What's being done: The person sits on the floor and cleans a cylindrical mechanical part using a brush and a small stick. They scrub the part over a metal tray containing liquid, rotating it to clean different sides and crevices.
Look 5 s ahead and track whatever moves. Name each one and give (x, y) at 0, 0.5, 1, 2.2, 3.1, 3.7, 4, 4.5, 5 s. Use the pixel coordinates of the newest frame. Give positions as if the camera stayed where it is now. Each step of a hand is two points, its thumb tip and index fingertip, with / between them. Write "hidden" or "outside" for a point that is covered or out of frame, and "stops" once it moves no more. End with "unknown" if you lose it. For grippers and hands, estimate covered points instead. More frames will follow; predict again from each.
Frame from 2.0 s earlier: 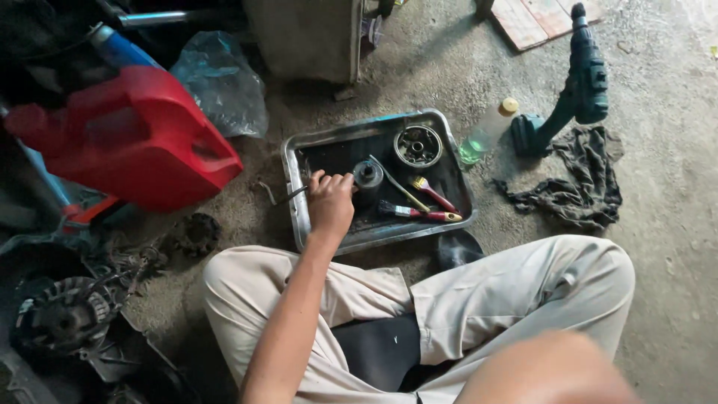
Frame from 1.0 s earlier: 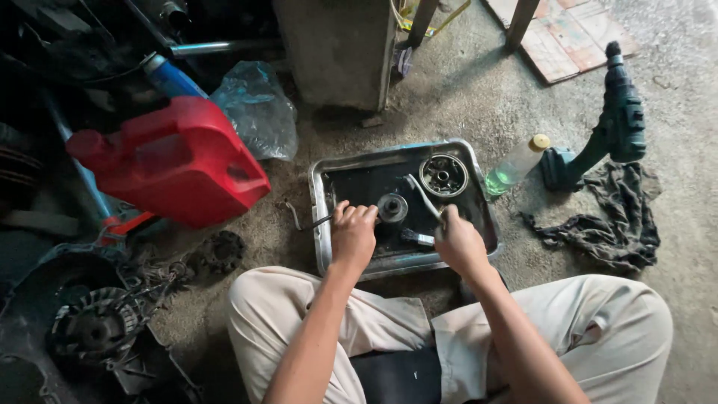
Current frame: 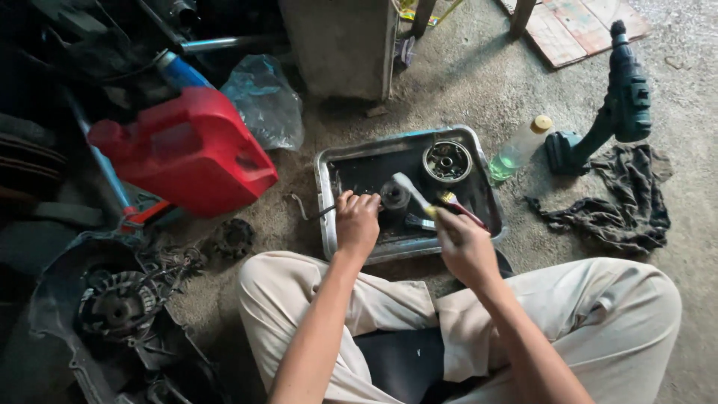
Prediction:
cylindrical metal starter motor with cable: (394, 199) (393, 195) (390, 197) (393, 200) (400, 205) (400, 209) (402, 210) (397, 212) (397, 215)
white and yellow toothbrush: (424, 204) (426, 204) (417, 203) (439, 212) (448, 211) (430, 201) (447, 212) (426, 209) (448, 222)
left hand: (374, 204)/(377, 199) (375, 205)/(377, 198) (374, 206)/(377, 199) (375, 207)/(376, 207) (377, 213)/(384, 207) (378, 214)/(383, 207) (379, 214)/(384, 207) (376, 216)/(382, 208) (373, 219)/(381, 211)
right hand: (439, 220)/(439, 207) (435, 224)/(434, 210) (422, 220)/(420, 214) (444, 228)/(442, 223) (459, 220)/(454, 212) (444, 212)/(441, 207) (459, 223)/(454, 216) (442, 222)/(442, 223) (455, 232)/(452, 228)

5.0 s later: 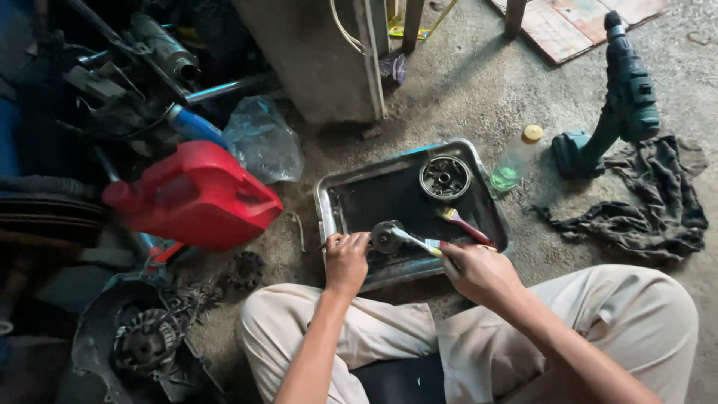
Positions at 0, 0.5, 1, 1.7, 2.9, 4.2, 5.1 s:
cylindrical metal starter motor with cable: (386, 239) (386, 239) (384, 240) (386, 235) (371, 229) (374, 243) (377, 244)
white and yellow toothbrush: (427, 247) (439, 262) (425, 244) (424, 234) (413, 243) (401, 253) (399, 253)
left hand: (362, 245)/(368, 237) (361, 248)/(368, 238) (361, 249)/(367, 239) (364, 250)/(369, 240) (355, 253)/(349, 236) (365, 253)/(348, 254) (363, 255)/(361, 268)
right hand: (436, 256)/(436, 252) (448, 270)/(447, 264) (439, 257)/(439, 253) (435, 252)/(437, 251) (418, 253)/(414, 253) (407, 265)/(408, 266) (413, 271)/(402, 252)

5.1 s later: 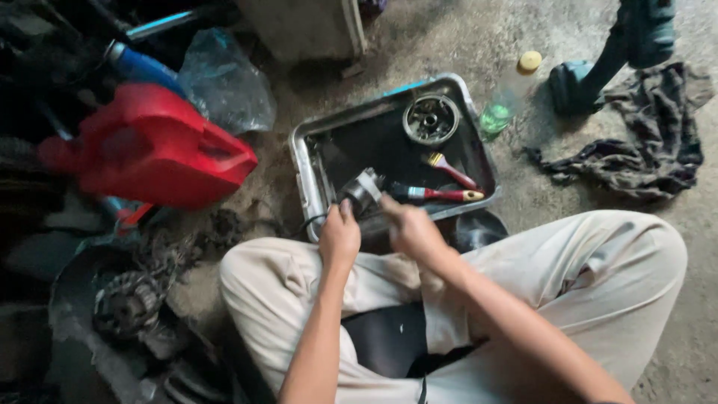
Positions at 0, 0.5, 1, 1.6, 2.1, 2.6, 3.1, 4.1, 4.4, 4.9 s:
white and yellow toothbrush: (383, 200) (386, 191) (378, 205) (449, 187) (461, 188) stops
red-handled paintbrush with black bristles: (436, 194) (436, 194) (436, 194) (436, 194) (427, 196) (419, 182) (387, 196) (422, 186) (401, 186) (379, 186)
right hand: (397, 218)/(385, 199) (397, 218)/(389, 212) (395, 220)/(392, 218) (464, 201)/(451, 182) (437, 202)/(442, 193) (427, 196)/(423, 184) (398, 208)/(391, 203) (424, 194)/(418, 183) (390, 189)/(391, 182) (375, 188)/(369, 176)

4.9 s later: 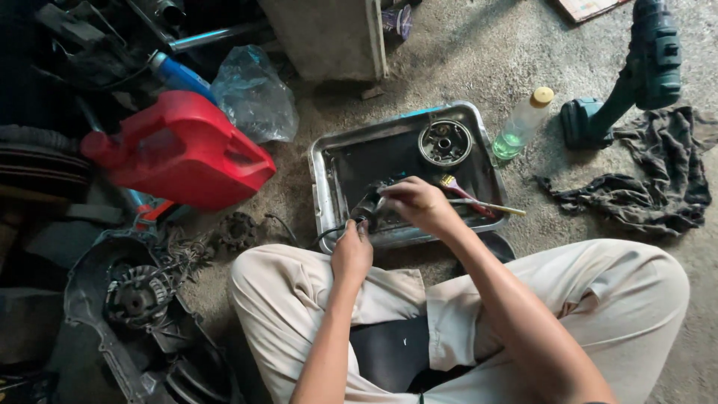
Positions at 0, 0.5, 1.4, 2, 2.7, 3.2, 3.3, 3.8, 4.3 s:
red-handled paintbrush with black bristles: (398, 198) (400, 204) (410, 192) (399, 213) (414, 199) (414, 204) (424, 202) (415, 196) (416, 194)
left hand: (363, 222)/(357, 229) (363, 225)/(357, 230) (358, 223)/(358, 231) (363, 227)/(356, 229) (367, 233)/(357, 231) (369, 225)/(357, 235) (366, 225)/(354, 233) (359, 227)/(345, 230) (359, 225)/(341, 221)
right hand: (393, 200)/(389, 187) (390, 221)/(382, 212) (393, 210)/(389, 204) (397, 209)/(391, 202) (400, 205)/(395, 199) (400, 205)/(397, 199) (396, 210)/(392, 204) (393, 215)/(388, 208) (393, 207)/(389, 200)

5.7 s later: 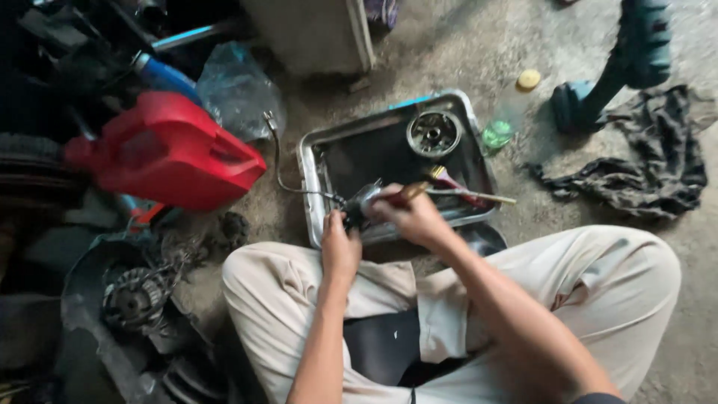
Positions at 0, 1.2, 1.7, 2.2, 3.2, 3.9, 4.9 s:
cylindrical metal starter motor with cable: (360, 208) (362, 209) (368, 197) (368, 195) (365, 196) (367, 200) (370, 205)
red-handled paintbrush with black bristles: (394, 200) (403, 196) (421, 180) (422, 181) (413, 183) (426, 183) (420, 191)
left hand: (357, 224)/(346, 211) (350, 221)/(348, 204) (350, 221)/(350, 206) (351, 214)/(344, 202) (352, 217)/(351, 201) (362, 205)/(338, 185) (368, 219)/(346, 188)
right hand: (390, 185)/(387, 184) (390, 189)/(388, 189) (393, 190)/(391, 190) (397, 189)/(396, 190) (403, 183)/(402, 182) (415, 183)/(413, 182) (407, 184)/(403, 188)

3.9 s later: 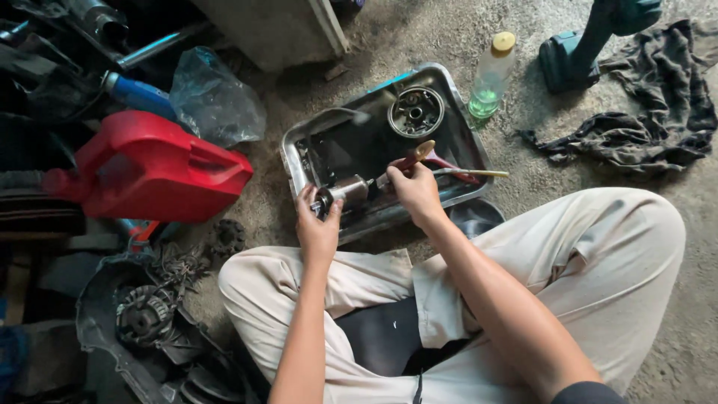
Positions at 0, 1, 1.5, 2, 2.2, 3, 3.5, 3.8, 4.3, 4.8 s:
cylindrical metal starter motor with cable: (342, 194) (347, 198) (347, 201) (352, 199) (353, 199) (345, 201) (338, 198) (338, 201) (330, 204) (325, 206)
red-handled paintbrush with black bristles: (401, 167) (394, 177) (396, 185) (404, 173) (403, 171) (392, 178) (388, 181) (386, 176) (384, 182) (356, 193)
left hand: (337, 201)/(309, 184) (347, 213)/(320, 185) (353, 216)/(327, 192) (352, 220)/(333, 188) (356, 221)/(332, 185) (353, 218)/(323, 182) (318, 199)/(321, 202) (326, 202)/(321, 200) (331, 209)/(309, 191) (334, 214)/(310, 194)
right hand: (389, 168)/(388, 168) (379, 172)/(377, 176) (382, 185)/(383, 186) (383, 180)/(383, 183) (383, 179)/(384, 180) (381, 178)/(381, 179) (367, 193)/(369, 191) (372, 176)/(373, 176) (366, 179)/(368, 181) (351, 185)/(353, 187)

